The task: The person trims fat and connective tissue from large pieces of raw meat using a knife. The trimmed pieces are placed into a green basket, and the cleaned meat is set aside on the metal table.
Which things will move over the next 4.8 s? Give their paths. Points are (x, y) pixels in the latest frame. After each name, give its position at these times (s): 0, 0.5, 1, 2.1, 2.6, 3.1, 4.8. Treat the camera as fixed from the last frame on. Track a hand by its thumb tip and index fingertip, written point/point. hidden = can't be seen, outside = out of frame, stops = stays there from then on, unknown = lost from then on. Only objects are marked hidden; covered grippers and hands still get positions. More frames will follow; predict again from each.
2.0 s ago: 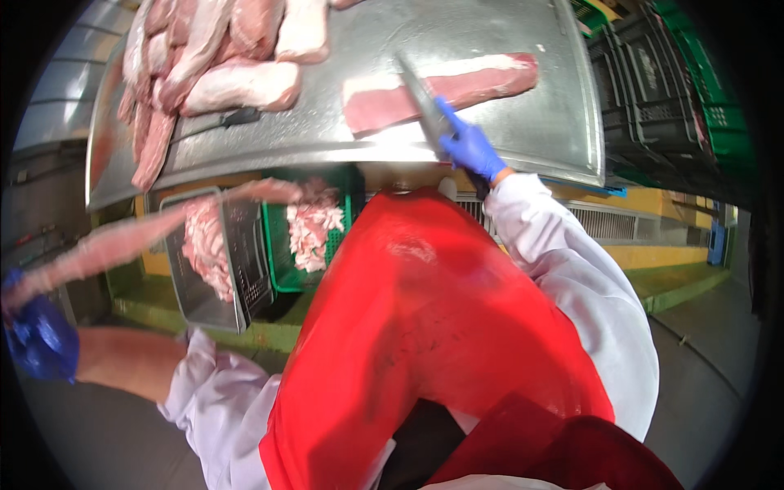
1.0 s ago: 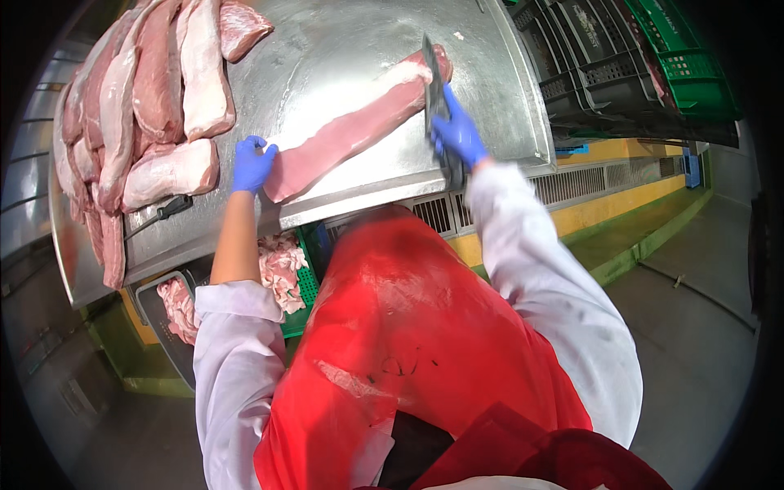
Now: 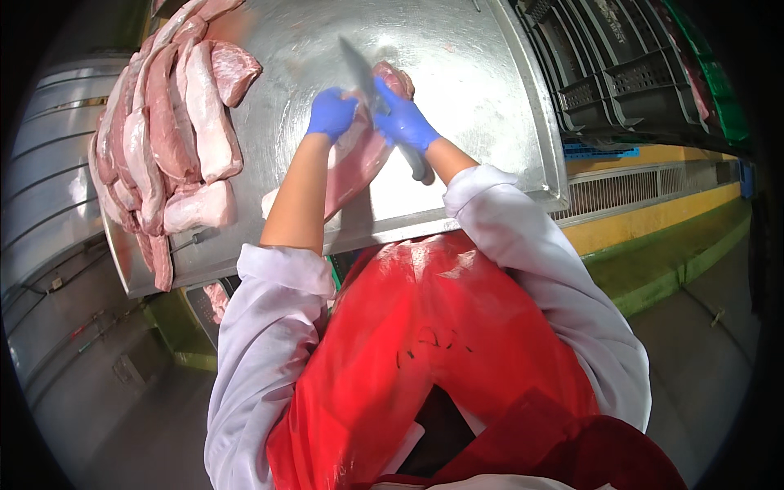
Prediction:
large black-handled knife: (377, 100) (393, 176) (369, 188) (308, 225) (256, 214) (389, 85) (358, 130)
long pink pork loin: (359, 147) (358, 149) (345, 159) (299, 207) (299, 207) (299, 207) (340, 169)
long strip of fatty trimming: hidden hidden (342, 118) (200, 259) (134, 316) (228, 324) hidden
left hand: (353, 98)/(350, 101) (361, 74)/(359, 80) (345, 72)/(345, 78) (125, 226)/(125, 235) (105, 354)/(108, 356) (196, 327)/(195, 324) (339, 109)/(340, 114)
right hand: (379, 119)/(381, 79) (393, 183)/(385, 137) (367, 191)/(360, 148) (307, 230)/(296, 196) (269, 228)/(257, 198) (384, 98)/(383, 60) (362, 142)/(359, 105)

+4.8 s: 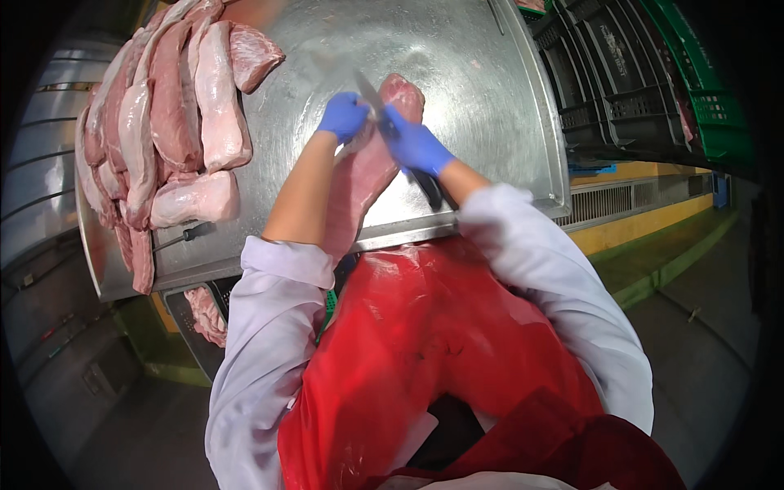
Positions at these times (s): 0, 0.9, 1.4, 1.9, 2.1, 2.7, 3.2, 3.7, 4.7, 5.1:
large black-handled knife: (390, 129) (383, 155) (440, 151) (375, 193) (369, 171) (358, 174) (365, 194) (407, 214) (352, 237) (330, 240)
long pink pork loin: (365, 165) (354, 173) (373, 154) (359, 165) (359, 165) (359, 165) (359, 165) (359, 167) (317, 203) (317, 203)
strip of fatty trimming: hidden (340, 106) (357, 108) (331, 120) (336, 113) (179, 242) hidden hidden hidden hidden
short flap of meat trimming: hidden hidden hidden hidden hidden hidden hidden hidden (304, 193) (270, 208)
left hand: (366, 107)/(366, 112) (345, 62)/(343, 67) (364, 117)/(357, 116) (335, 110)/(334, 109) (342, 117)/(342, 116) (152, 264)/(149, 247) (266, 301)/(246, 293) (348, 181)/(328, 167) (303, 172)/(305, 180) (261, 191)/(267, 192)
right hand: (394, 140)/(393, 105) (377, 159)/(379, 122) (439, 172)/(453, 133) (383, 210)/(376, 168) (353, 165)/(353, 132) (363, 189)/(357, 151) (368, 207)/(362, 169) (414, 240)/(415, 192) (363, 252)/(348, 214) (336, 249)/(318, 213)

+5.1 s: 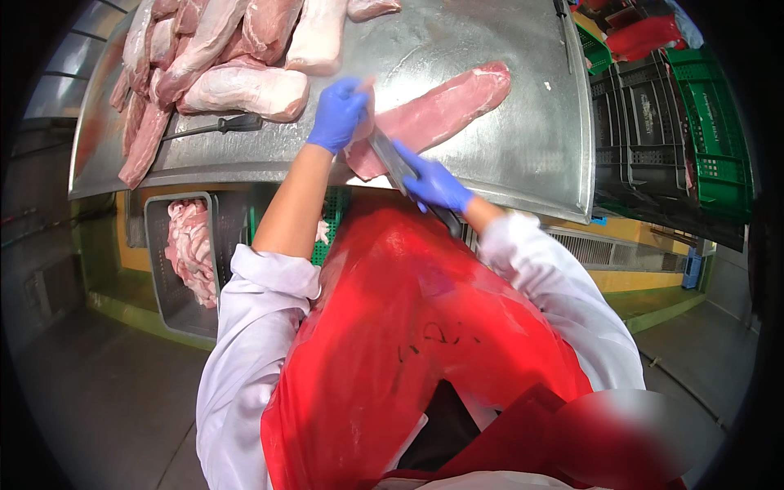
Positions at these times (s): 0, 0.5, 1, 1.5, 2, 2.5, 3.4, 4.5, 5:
large black-handled knife: (402, 171) (332, 173) (460, 85) (466, 66) (490, 187) (501, 122) (480, 166) (458, 68) (492, 139)
long pink pork loin: (429, 119) (429, 119) (425, 110) (465, 95) (465, 95) (472, 98) (473, 98) (450, 87) (486, 72)
short flap of meat trimming: (364, 113) (268, 153) hidden hidden hidden hidden hidden hidden hidden
left hand: (367, 92)/(368, 98) (236, 154)/(231, 138) (368, 148)/(345, 116) (426, 169)/(415, 139) (401, 138)/(385, 124) (446, 115)/(438, 122) (444, 106)/(441, 110) (447, 141)/(427, 102) (403, 84)/(383, 73)
right hand: (408, 180)/(397, 143) (344, 179)/(317, 151) (453, 98)/(470, 71) (466, 73)/(467, 44) (499, 209)/(495, 166) (499, 147)/(509, 110) (492, 187)/(480, 152) (475, 95)/(457, 62) (508, 162)/(499, 136)

